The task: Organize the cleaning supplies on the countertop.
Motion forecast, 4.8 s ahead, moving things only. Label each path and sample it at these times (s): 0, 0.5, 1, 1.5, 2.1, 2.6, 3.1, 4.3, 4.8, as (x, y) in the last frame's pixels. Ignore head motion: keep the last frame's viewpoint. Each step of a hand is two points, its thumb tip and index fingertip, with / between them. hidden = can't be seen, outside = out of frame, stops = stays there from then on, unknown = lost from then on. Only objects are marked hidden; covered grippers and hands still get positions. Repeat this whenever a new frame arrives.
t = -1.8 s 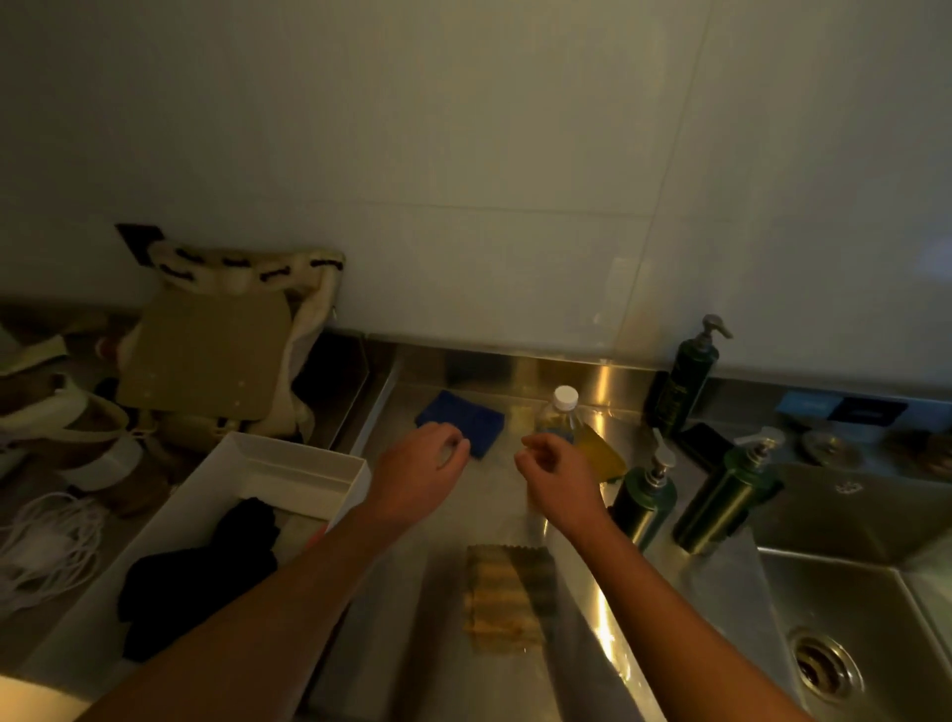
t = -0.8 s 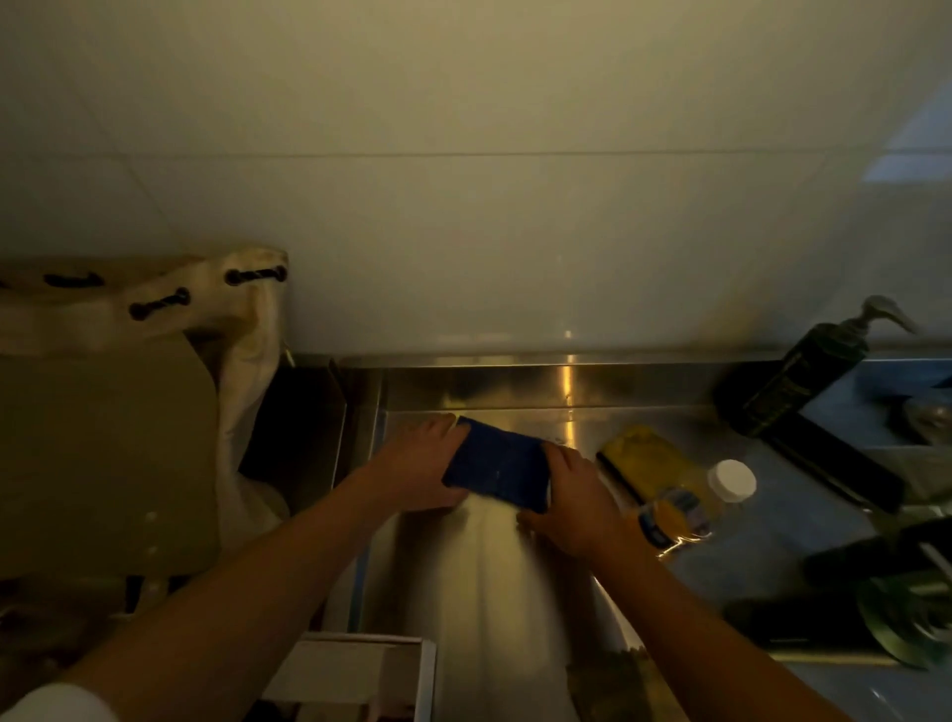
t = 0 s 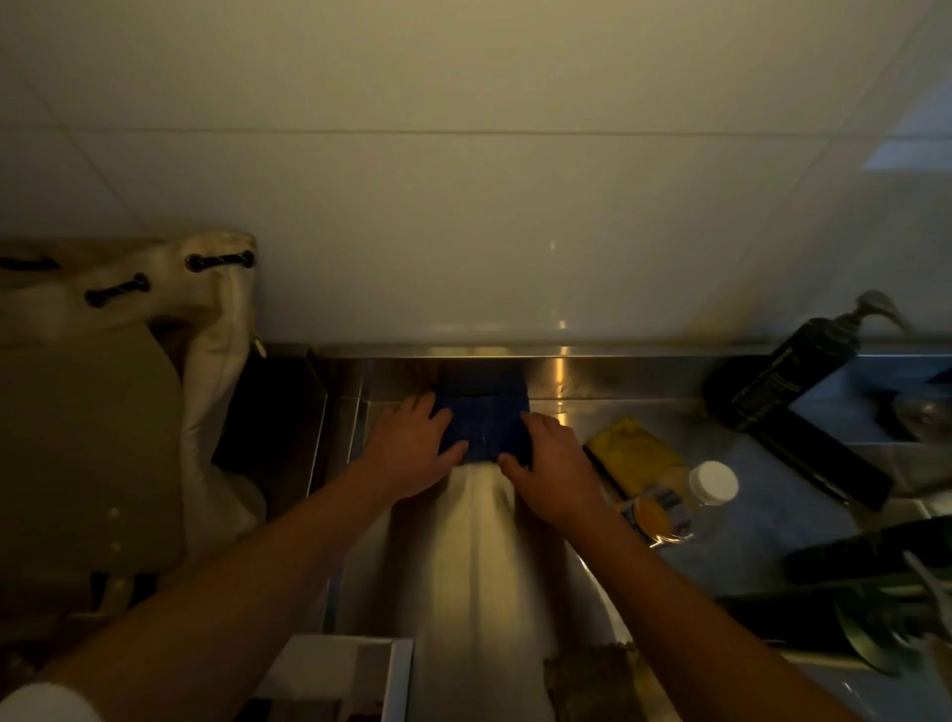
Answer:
green pump bottle: (818, 627) (818, 627) (818, 627) (818, 627) (814, 621) (811, 607) stops
green pump bottle: (875, 554) (875, 554) (875, 554) (875, 554) (875, 554) (875, 554) (890, 549) (821, 478) (813, 483)
left hand: (465, 441)/(450, 406) (528, 538)/(503, 517) (718, 661)/(683, 608) (783, 703)/(752, 653) (788, 670)/(759, 625) (856, 695)/(823, 668) outside/(850, 692) (827, 681)/(769, 647) (798, 660)/(735, 627)
right hand: (501, 454)/(524, 410) (550, 538)/(557, 486) (750, 682)/(733, 605) outside/(839, 698) (796, 645)/(851, 592) (886, 698)/(906, 625) (931, 618)/outside (825, 521)/(836, 470) (862, 637)/(872, 607)

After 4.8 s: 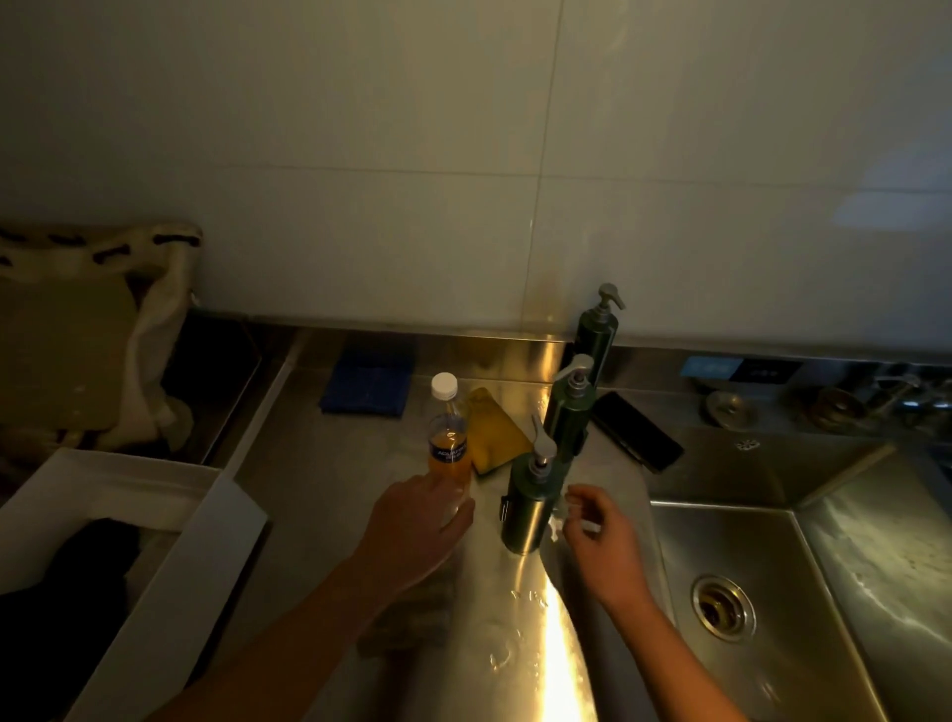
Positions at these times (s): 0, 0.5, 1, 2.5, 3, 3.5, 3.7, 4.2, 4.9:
folded yellow cloth: (494, 435) (494, 435) (494, 435) (466, 406) (480, 414) (473, 421) (446, 429) (363, 392) (359, 384)
clear bottle of orange liquid: (448, 435) (448, 435) (449, 428) (423, 350) stops
left hand: (474, 499)/(462, 495) (418, 475)/(414, 465) (373, 427)/(378, 418) (380, 398)/(383, 394) (384, 400)/(389, 395) (367, 397)/(375, 400) (352, 398)/(359, 401) (287, 384)/(288, 392) (292, 380)/(292, 388)
right hand: (566, 520)/(564, 491) (504, 559)/(512, 562) (413, 439)/(458, 415) (459, 434)/(472, 400) (476, 427)/(523, 429) (475, 425)/(500, 435) (457, 429)/(482, 431) (377, 391)/(387, 390) (390, 389)/(403, 382)

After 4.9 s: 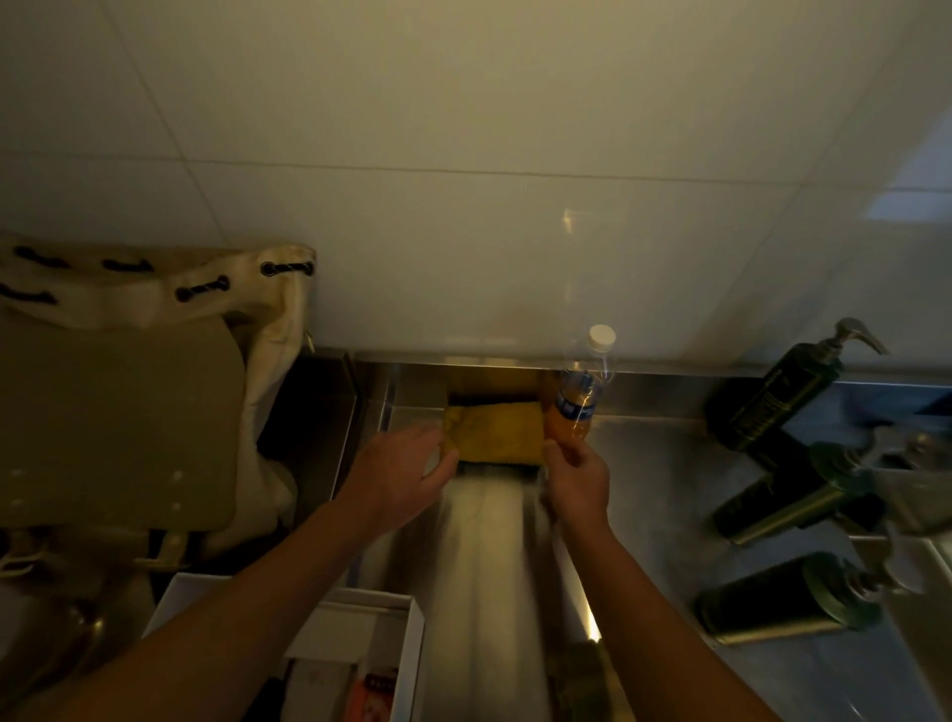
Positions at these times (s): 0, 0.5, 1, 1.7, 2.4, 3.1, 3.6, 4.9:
green pump bottle: (788, 597) (788, 597) (788, 597) (691, 437) (634, 390) stops
green pump bottle: (794, 493) (794, 493) (794, 493) (794, 493) (794, 493) (794, 493) (763, 459) (690, 398)
left hand: (453, 451)/(441, 454) (597, 551)/(570, 529) (759, 689)/(707, 654) (627, 491)/(600, 486) (589, 470)/(568, 465) (778, 537)/(736, 514) (706, 486)/(677, 480) outside
right hand: (549, 445)/(555, 433) (633, 573)/(633, 542) (792, 686)/(823, 628) (667, 467)/(699, 434) (624, 428)/(655, 398) (798, 550)/(821, 533) (733, 483)/(761, 452) outside/(739, 675)

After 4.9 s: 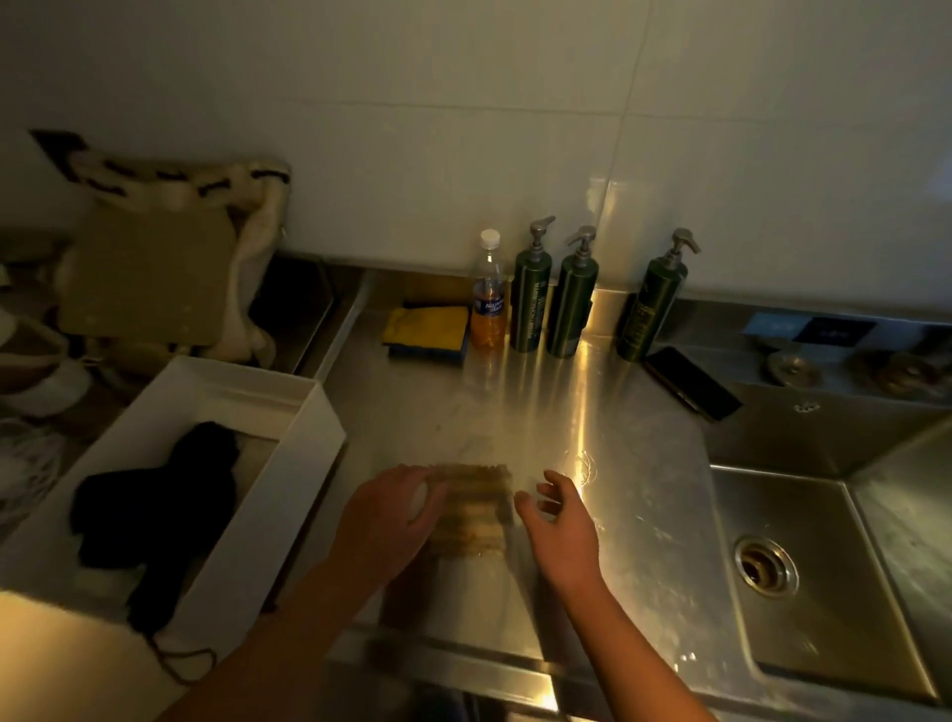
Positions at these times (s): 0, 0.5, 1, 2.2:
striped dishcloth: (469, 509) (469, 509) (469, 515) (525, 394)
left hand: (441, 487)/(434, 479) (431, 494)/(421, 489) (421, 473)/(419, 469) (475, 370)/(471, 367)
right hand: (519, 491)/(543, 468) (498, 498)/(525, 479) (474, 495)/(486, 489) (551, 382)/(553, 374)

